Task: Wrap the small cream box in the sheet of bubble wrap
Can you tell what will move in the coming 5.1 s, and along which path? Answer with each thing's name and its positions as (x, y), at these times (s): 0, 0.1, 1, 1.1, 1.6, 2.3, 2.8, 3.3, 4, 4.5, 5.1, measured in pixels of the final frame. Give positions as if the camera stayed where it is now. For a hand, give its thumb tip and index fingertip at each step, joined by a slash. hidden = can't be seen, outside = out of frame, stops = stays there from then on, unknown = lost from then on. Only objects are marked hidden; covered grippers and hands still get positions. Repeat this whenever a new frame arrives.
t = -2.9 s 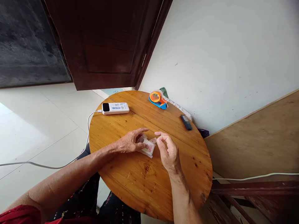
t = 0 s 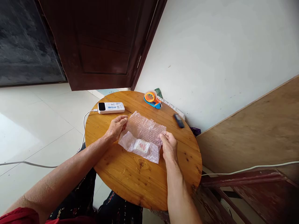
sheet of pinkish bubble wrap: (143, 137) (143, 139) (137, 148) (138, 147) (138, 148) (140, 144) (141, 145) (138, 145) (138, 146) (141, 143) (142, 137)
small cream box: (142, 147) (142, 148) (142, 148) (142, 148) (143, 147) (176, 149) (176, 149) (176, 149) (149, 137) (143, 140) (142, 142)
left hand: (129, 119)/(128, 119) (127, 117)/(126, 114) (126, 193)/(134, 194) (134, 161)/(143, 159) (137, 166)/(136, 138) (141, 161)/(140, 136) (141, 154)/(143, 136) (147, 175)/(149, 154) (132, 150)/(138, 135) (128, 146)/(134, 135) (131, 151)/(132, 152)
right hand: (160, 133)/(161, 133) (161, 134)/(164, 131) (159, 137)/(162, 130) (159, 137)/(162, 130) (145, 150)/(143, 138) (151, 139)/(148, 132) (148, 138)/(149, 132) (157, 136)/(155, 131) (147, 141)/(149, 128) (143, 146)/(142, 133) (146, 143)/(147, 131)

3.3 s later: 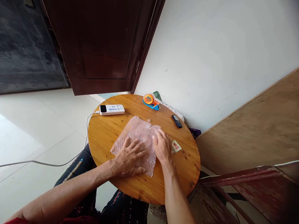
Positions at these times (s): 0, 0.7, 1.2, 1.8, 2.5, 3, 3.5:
sheet of pinkish bubble wrap: (138, 144) (138, 145) (141, 142) (142, 136) (144, 135) (142, 135) (138, 133)
small cream box: (175, 147) (148, 135) (143, 139) (141, 140) (143, 143) (142, 143) (138, 141)
left hand: (147, 172)/(149, 152) (133, 148)/(138, 134) (129, 145)/(134, 134) (132, 149)/(132, 150) (137, 138)/(137, 138) (138, 138)/(137, 138) (125, 134)/(127, 131)
right hand: (156, 135)/(154, 131) (146, 139)/(148, 127) (142, 145)/(142, 133) (145, 141)/(146, 131) (146, 140)/(148, 143) (148, 139)/(145, 138) (137, 146)/(135, 141)

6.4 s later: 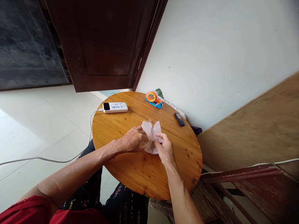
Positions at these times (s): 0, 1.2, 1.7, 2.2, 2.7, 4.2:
sheet of pinkish bubble wrap: (151, 136) (148, 135) (148, 134) (150, 132) (146, 148) (145, 140)
small cream box: (149, 143) (148, 145) (147, 144) (147, 146) (146, 148) (145, 141)
left hand: (142, 143)/(144, 146) (145, 142)/(148, 136) (144, 144)/(149, 137) (144, 143)/(146, 137) (142, 146)/(148, 139) (144, 141)/(144, 126)
right hand: (151, 138)/(155, 135) (154, 141)/(156, 127) (150, 129)/(151, 130) (151, 129)/(149, 127) (146, 151)/(145, 144) (151, 136)/(147, 135)

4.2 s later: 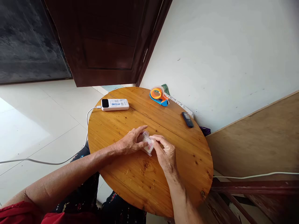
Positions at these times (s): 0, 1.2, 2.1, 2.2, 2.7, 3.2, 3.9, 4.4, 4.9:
small cream box: (147, 144) (146, 139) (147, 142) (147, 142) (147, 143) (148, 147) (144, 152) (142, 159) (143, 158)
left hand: (146, 143)/(147, 126) (146, 141)/(148, 128) (137, 132)/(139, 128) (138, 134)/(140, 131) (142, 141)/(145, 138) (144, 151)/(147, 126) (145, 143)/(151, 132) (140, 131)/(145, 124) (144, 132)/(143, 120)
right hand: (153, 139)/(149, 138) (149, 147)/(146, 143) (160, 141)/(158, 140) (157, 143)/(156, 143) (153, 142)/(150, 143) (164, 131)/(162, 133) (148, 137)/(152, 142) (167, 134)/(165, 138) (159, 135)/(157, 138)

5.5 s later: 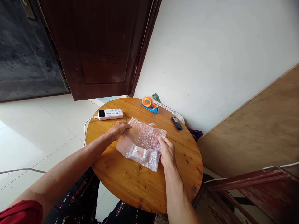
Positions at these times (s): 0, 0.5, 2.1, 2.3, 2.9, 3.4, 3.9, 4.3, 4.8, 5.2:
sheet of pinkish bubble wrap: (142, 143) (141, 148) (136, 152) (138, 153) (134, 151) (135, 153) (135, 153) (135, 153) (136, 153) (137, 152)
small cream box: (139, 153) (172, 154) (172, 154) (172, 154) (172, 154) (171, 154) (142, 144) (142, 145) (140, 147) (140, 147)
left hand: (134, 126)/(128, 128) (142, 146)/(143, 142) unknown
right hand: (159, 136)/(157, 140) (151, 139)/(146, 140) (133, 147)/(131, 148) (149, 149)/(148, 147) (154, 154)/(149, 146) (169, 155)/(174, 147) (139, 147)/(142, 141) (139, 149)/(141, 140) (140, 153)/(140, 140) (140, 153)/(140, 141)

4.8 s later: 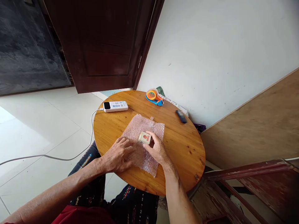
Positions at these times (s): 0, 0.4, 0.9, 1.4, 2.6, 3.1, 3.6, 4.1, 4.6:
sheet of pinkish bubble wrap: (142, 143) (143, 143) (149, 133) (149, 132) (141, 130) (140, 130) (152, 134) stops
small cream box: (145, 138) (145, 138) (146, 137) (147, 139) (142, 138) (141, 136) (147, 139) (153, 142) (152, 142)
left hand: (132, 160)/(137, 152) (129, 156)/(130, 160) (138, 132)/(139, 134) (144, 135)/(143, 133) (131, 130)/(133, 127) (131, 132)/(131, 131) (145, 140)/(149, 142) (146, 139)/(148, 141) (145, 141)/(149, 140)
right hand: (145, 144)/(145, 132) (145, 144)/(145, 133) (161, 137)/(154, 131) (151, 136)/(152, 140) (143, 143)/(140, 140) (142, 142)/(141, 140) unknown

